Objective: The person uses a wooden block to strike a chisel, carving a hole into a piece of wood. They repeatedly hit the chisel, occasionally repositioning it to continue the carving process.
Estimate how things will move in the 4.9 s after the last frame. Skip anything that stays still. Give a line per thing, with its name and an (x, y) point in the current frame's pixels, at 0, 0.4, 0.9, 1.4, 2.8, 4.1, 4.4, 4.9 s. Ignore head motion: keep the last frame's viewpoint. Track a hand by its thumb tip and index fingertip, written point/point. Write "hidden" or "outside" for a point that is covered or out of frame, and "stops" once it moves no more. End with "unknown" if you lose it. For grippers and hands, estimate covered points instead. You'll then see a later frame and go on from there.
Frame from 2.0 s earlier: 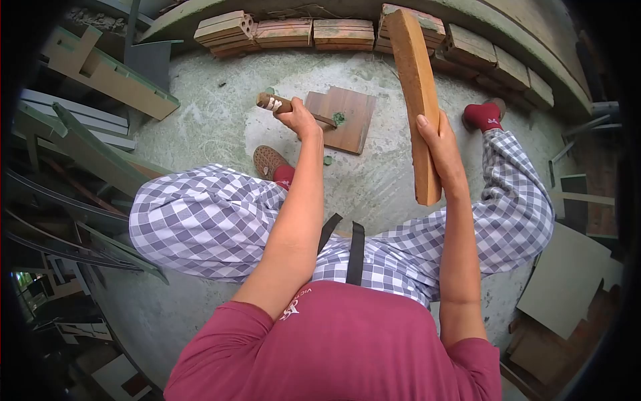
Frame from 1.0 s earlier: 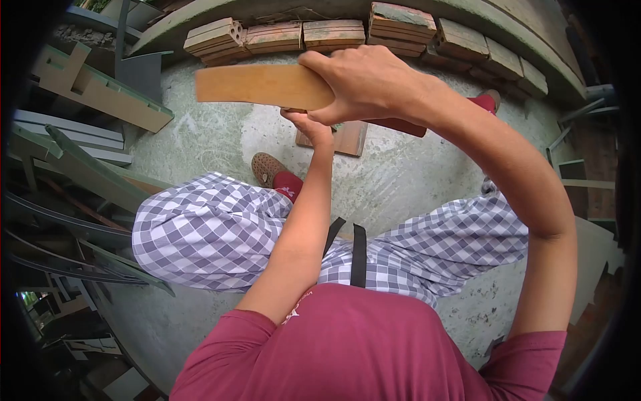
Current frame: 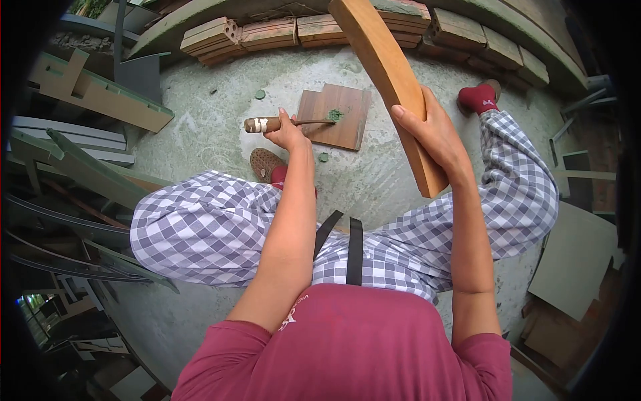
long wooden block: (398, 88) (299, 122) (266, 163) (348, 74) (439, 105) (471, 122) (434, 116) (453, 116)
wooden-handled chisel: (285, 123) (292, 122) (301, 121) (304, 121) (363, 120) (367, 109) (361, 107) (357, 108)
left hand: (282, 111)/(271, 121) (299, 125)/(309, 109) (336, 139)/(325, 121) (309, 113)/(291, 115) (376, 120)/(369, 111) (383, 105)/(375, 98) (379, 103)/(369, 97) (375, 105)/(367, 100)
right hand: (393, 110)/(409, 87) (336, 167)/(345, 95) (300, 194)/(290, 132) (344, 104)/(368, 72) (434, 131)/(439, 122) (466, 131)/(454, 121) (438, 134)/(427, 130) (459, 135)/(440, 128)

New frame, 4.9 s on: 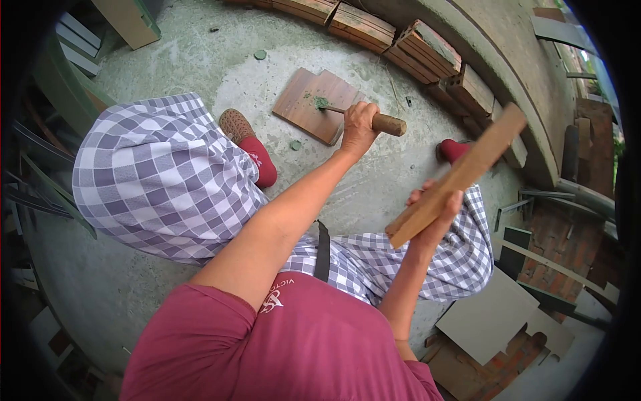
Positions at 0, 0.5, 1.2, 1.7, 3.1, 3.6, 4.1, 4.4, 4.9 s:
long wooden block: (461, 175) (464, 182) (382, 155) (411, 172) (364, 50) (340, 38) (334, 57) (379, 68) (393, 90)
wooden-handled chisel: (364, 117) (361, 117) (349, 111) (323, 76) (298, 70) (304, 73) (291, 78) (303, 87) (297, 102)
left hand: (380, 122)/(378, 115) (376, 120)/(375, 113) (367, 115)/(364, 107) (338, 69)/(325, 67) (313, 61)/(306, 57) (320, 68)/(312, 63) (309, 63)/(294, 49) (310, 75)/(300, 71) (294, 86)/(287, 92)
right hand: (462, 195)/(441, 177) (460, 189)/(440, 175) (370, 169)/(378, 166) (416, 182)/(399, 180) (366, 71)/(381, 45) (348, 67)/(357, 34) (332, 88)/(352, 60) (377, 89)/(390, 76) (389, 107)/(398, 96)

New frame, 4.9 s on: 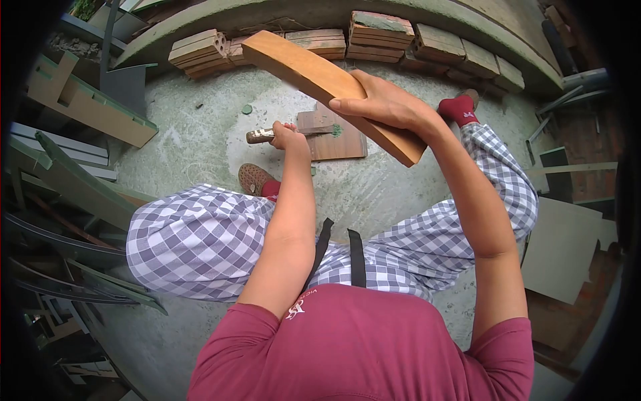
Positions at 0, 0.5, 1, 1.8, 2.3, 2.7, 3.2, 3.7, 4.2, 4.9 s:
long wooden block: (335, 88) (363, 84) (381, 96) (390, 58) (332, 55) (328, 72) (361, 79) (419, 112) (421, 118) (411, 108)
wooden-handled chisel: (287, 133) (287, 119) (299, 129) (311, 110) (321, 108) (325, 114) (300, 112) (301, 130) (305, 108) (324, 102)
left hand: (277, 122)/(275, 129) (282, 104)/(275, 109) (284, 117)/(290, 125) (318, 95)/(306, 97) (335, 96)/(318, 92) (338, 99)/(329, 97) (300, 94)/(287, 96) (279, 123)/(289, 126) (307, 94)/(300, 95) (340, 97)/(330, 92)
right hand: (332, 106)/(349, 88) (365, 100)/(376, 88) (384, 110)/(390, 102) (393, 80)/(400, 41) (338, 90)/(354, 52) (328, 103)/(342, 67) (360, 99)/(368, 84) (426, 118)/(418, 119) (428, 124)/(420, 125) (415, 122)/(411, 116)

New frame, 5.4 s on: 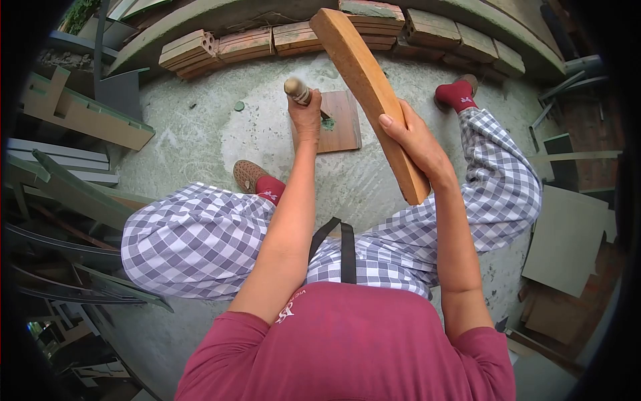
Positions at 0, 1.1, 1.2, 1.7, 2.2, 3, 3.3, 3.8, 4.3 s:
long wooden block: (377, 100) (323, 95) (314, 82) (312, 84) (387, 98) (365, 68) (310, 106) (300, 106) (305, 100)
wooden-handled chisel: (306, 101) (307, 111) (308, 107) (293, 106) (286, 112) (293, 112) (287, 117) stops
left hand: (318, 90)/(309, 91) (322, 94)/(310, 86) (319, 97)/(305, 90) (299, 95)/(283, 94) (281, 98)/(264, 104) (295, 96)/(273, 101) (295, 99)/(270, 100) (289, 105)/(291, 94) (283, 105)/(266, 109)
right hand: (380, 118)/(384, 106) (333, 118)/(346, 78) (319, 110)/(337, 76) (311, 110)/(332, 86) (390, 109)/(392, 106) (343, 79)/(360, 50) (319, 123)/(325, 85) (317, 130)/(312, 85) (319, 130)/(326, 88)

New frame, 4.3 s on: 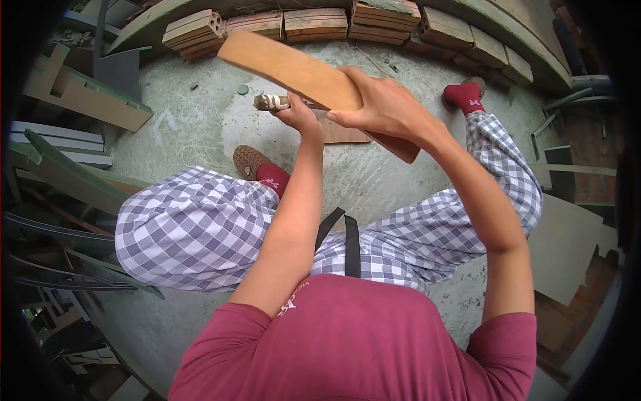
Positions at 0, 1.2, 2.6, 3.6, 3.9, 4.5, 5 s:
long wooden block: (320, 86) (412, 97) (330, 87) (365, 82) (408, 118) (414, 111) (461, 116)
wooden-handled chisel: (290, 103) (307, 95) hidden (302, 111) (308, 115) (344, 100) (393, 134)
left hand: (290, 90)/(272, 94) (312, 78)/(286, 82) (314, 85)/(309, 77) (296, 96)/(283, 103) (289, 105)/(286, 118) (362, 88)/(347, 89) (409, 146)/(412, 134)
right hand: (334, 118)/(342, 75) (412, 116)/(417, 102) (346, 114)/(344, 69) (362, 111)/(379, 86) (406, 123)/(409, 126) (410, 118)/(413, 121) (464, 120)/(455, 123)

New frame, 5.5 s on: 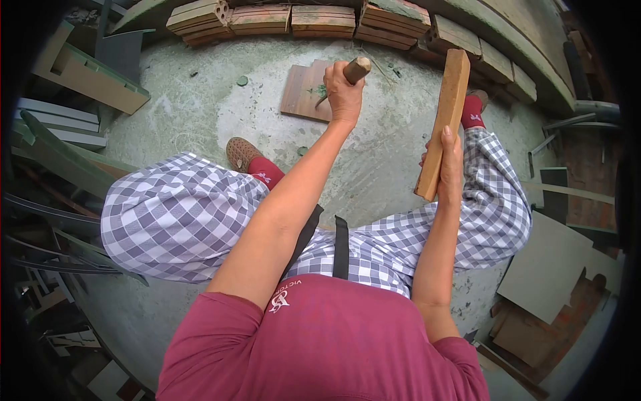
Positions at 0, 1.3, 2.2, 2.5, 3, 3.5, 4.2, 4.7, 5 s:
long wooden block: (446, 122) (444, 123) (436, 117) (435, 119) (435, 121) (429, 118) (425, 119) (458, 97) (413, 105)
wooden-handled chisel: (343, 82) (339, 58) (308, 68) (335, 62) (341, 71) (310, 61) (331, 55) (368, 69) (365, 69)
notched wooden board with green hole: (314, 92) (366, 111) (365, 109) (365, 109) (361, 110) (334, 95) stops
left hand: (363, 74)/(348, 66) (360, 45)/(341, 42) (327, 53)/(307, 53) (356, 50)/(334, 44) (361, 57)/(339, 53) (326, 42)/(301, 40) (355, 44)/(332, 41) (392, 66)/(381, 58) (389, 66)/(379, 57)
right hand: (447, 127)/(440, 133) (441, 130)/(440, 132) (431, 127)/(434, 128) (430, 130)/(433, 130) (430, 130)/(432, 131) (424, 127)/(427, 129) (419, 130)/(424, 131) (433, 120)/(449, 113) (405, 121)/(417, 115)

